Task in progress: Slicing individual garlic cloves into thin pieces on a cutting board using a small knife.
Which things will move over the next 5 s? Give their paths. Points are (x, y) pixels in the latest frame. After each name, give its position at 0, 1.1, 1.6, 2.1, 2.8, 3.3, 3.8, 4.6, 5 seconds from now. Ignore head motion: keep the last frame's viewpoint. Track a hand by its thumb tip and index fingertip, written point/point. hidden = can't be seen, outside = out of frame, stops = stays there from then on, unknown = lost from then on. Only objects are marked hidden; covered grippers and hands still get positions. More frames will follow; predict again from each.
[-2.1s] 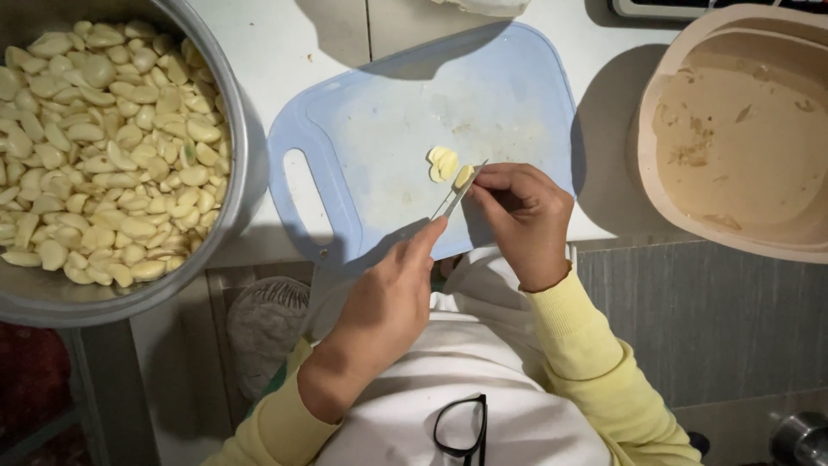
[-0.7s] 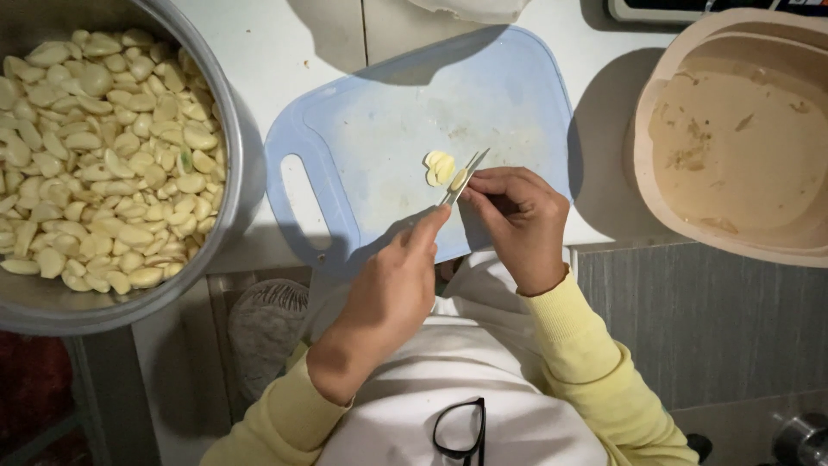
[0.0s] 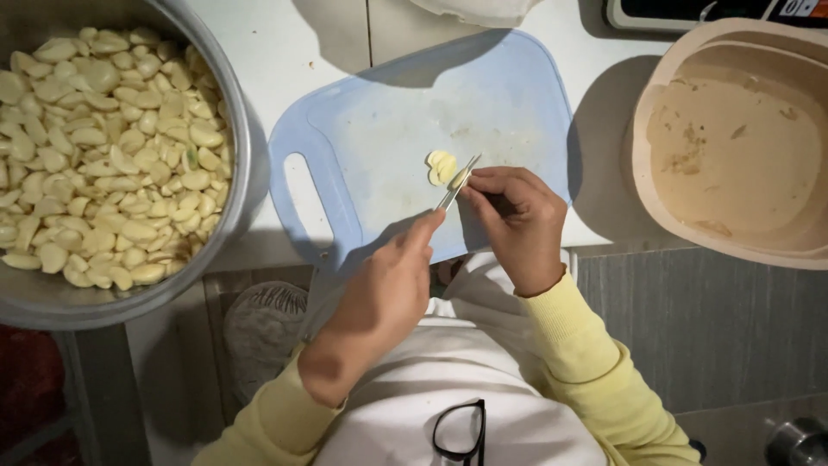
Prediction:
left hand: (421, 251)/(440, 209) (415, 247)/(433, 207) (416, 254)/(434, 211) (418, 251)/(437, 213) (412, 254)/(435, 213) (413, 249)/(430, 212) (410, 250)/(430, 212) (418, 241)/(437, 203) (427, 231)/(445, 197)

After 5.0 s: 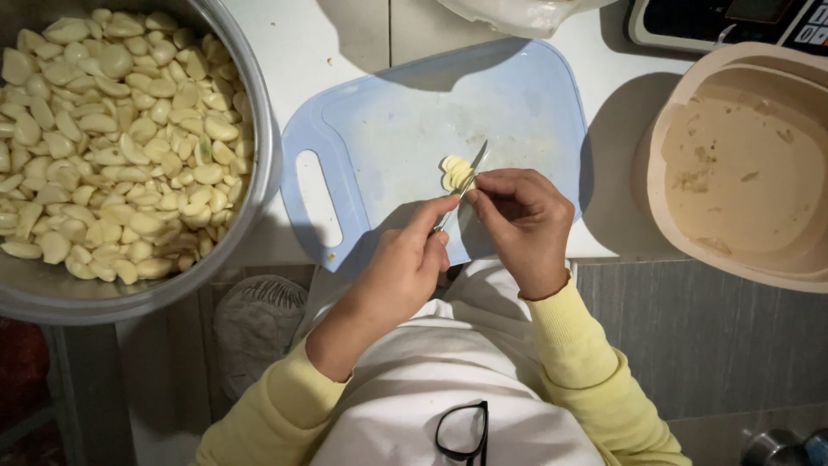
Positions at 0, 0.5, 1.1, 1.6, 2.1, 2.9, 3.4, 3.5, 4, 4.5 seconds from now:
small paring knife: (463, 188) (451, 199) (456, 207) (459, 202) (459, 200) (458, 200) (454, 208) stops
left hand: (439, 235)/(458, 202) (425, 250)/(444, 214) (425, 263)/(444, 221) (429, 254)/(448, 215) (430, 249)/(450, 215) (430, 254)/(449, 216) (422, 263)/(442, 223) (427, 264)/(447, 224) (419, 271)/(440, 229) (421, 267)/(443, 227)

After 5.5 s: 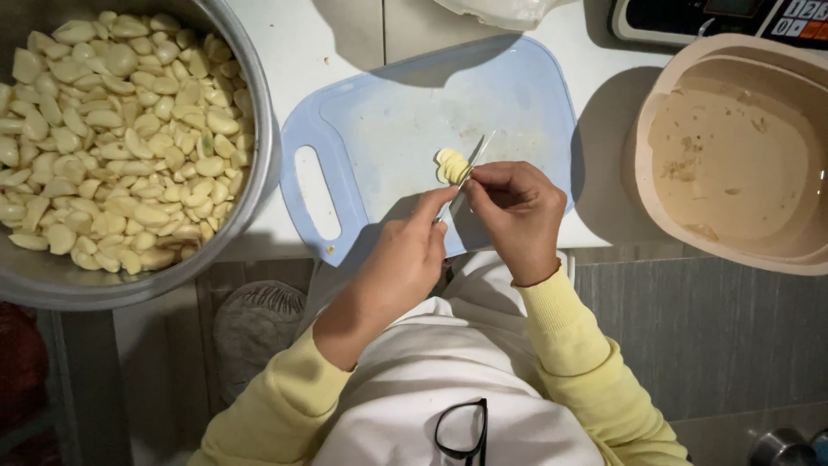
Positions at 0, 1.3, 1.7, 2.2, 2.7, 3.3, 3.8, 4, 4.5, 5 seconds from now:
small paring knife: (463, 181) (432, 208) (433, 204) (419, 222) (422, 220) (451, 191) (459, 201) (459, 202) (458, 205) (461, 199)
peeled garlic clove: hidden hidden hidden hidden (381, 145) (483, 184) (474, 184) stops
left hand: (438, 227)/(455, 193) (425, 248)/(424, 233) (415, 248)/(429, 221) (415, 239)/(426, 214) (426, 232)/(421, 238) (426, 242)/(440, 203) (431, 253)/(446, 214) (431, 256)/(447, 219) (428, 256)/(444, 220) (432, 250)/(448, 217)
right hand: (470, 181)/(477, 171) outside (236, 38)/(209, 0) (204, 132)/(190, 114) (392, 162)/(373, 116) (480, 196)/(489, 169) (477, 190)/(485, 178) stops

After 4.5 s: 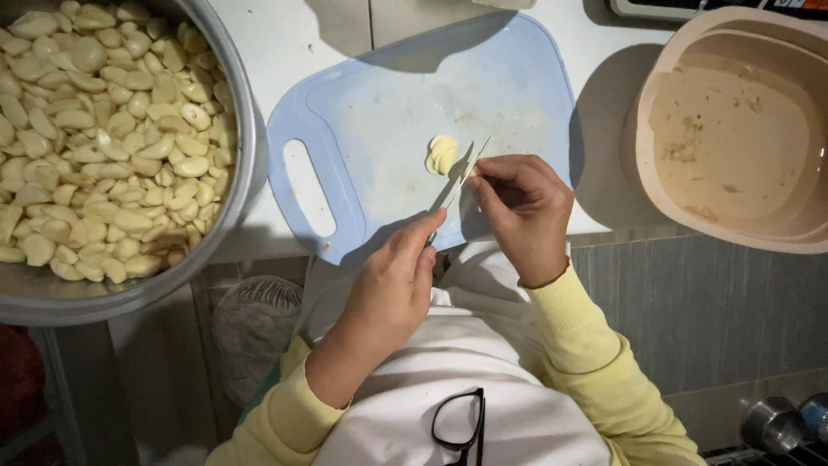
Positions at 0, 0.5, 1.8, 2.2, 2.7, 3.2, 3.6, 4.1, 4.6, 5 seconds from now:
small paring knife: (455, 194) (458, 187) (456, 199) (458, 192) (460, 184) (457, 193) (457, 196) (463, 186) (468, 177) (448, 193)
left hand: (427, 247)/(442, 210) (431, 241)/(446, 206) (424, 252)/(441, 211) (430, 243)/(446, 205) (439, 232)/(455, 191) (428, 245)/(445, 205) (428, 247)/(444, 209) (435, 237)/(451, 199) (440, 227)/(456, 189) (423, 243)/(439, 207)

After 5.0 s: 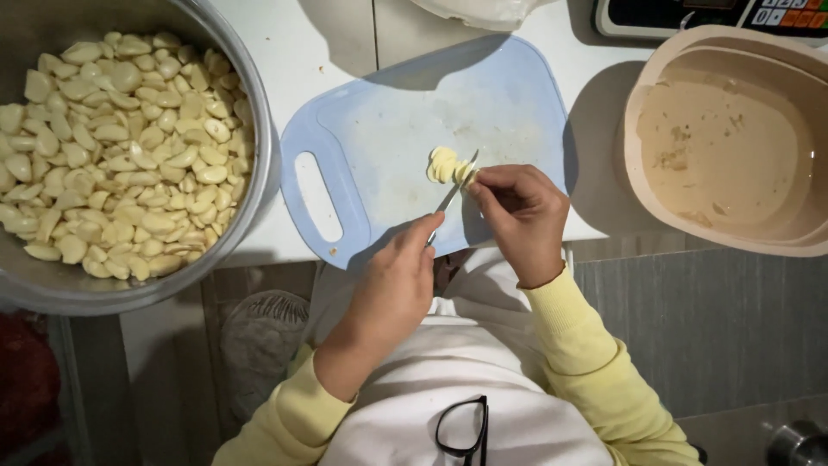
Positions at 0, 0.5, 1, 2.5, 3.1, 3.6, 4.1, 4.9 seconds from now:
small paring knife: (449, 198) (458, 203) (462, 195) (457, 207) (455, 200) (461, 202) (466, 192) (460, 195)
left hand: (426, 245)/(441, 211) (429, 257)/(445, 219) (434, 247)/(449, 211) (426, 262)/(442, 223) (431, 250)/(448, 212) (431, 254)/(448, 217) (440, 245)/(455, 208) (437, 242)/(452, 208)

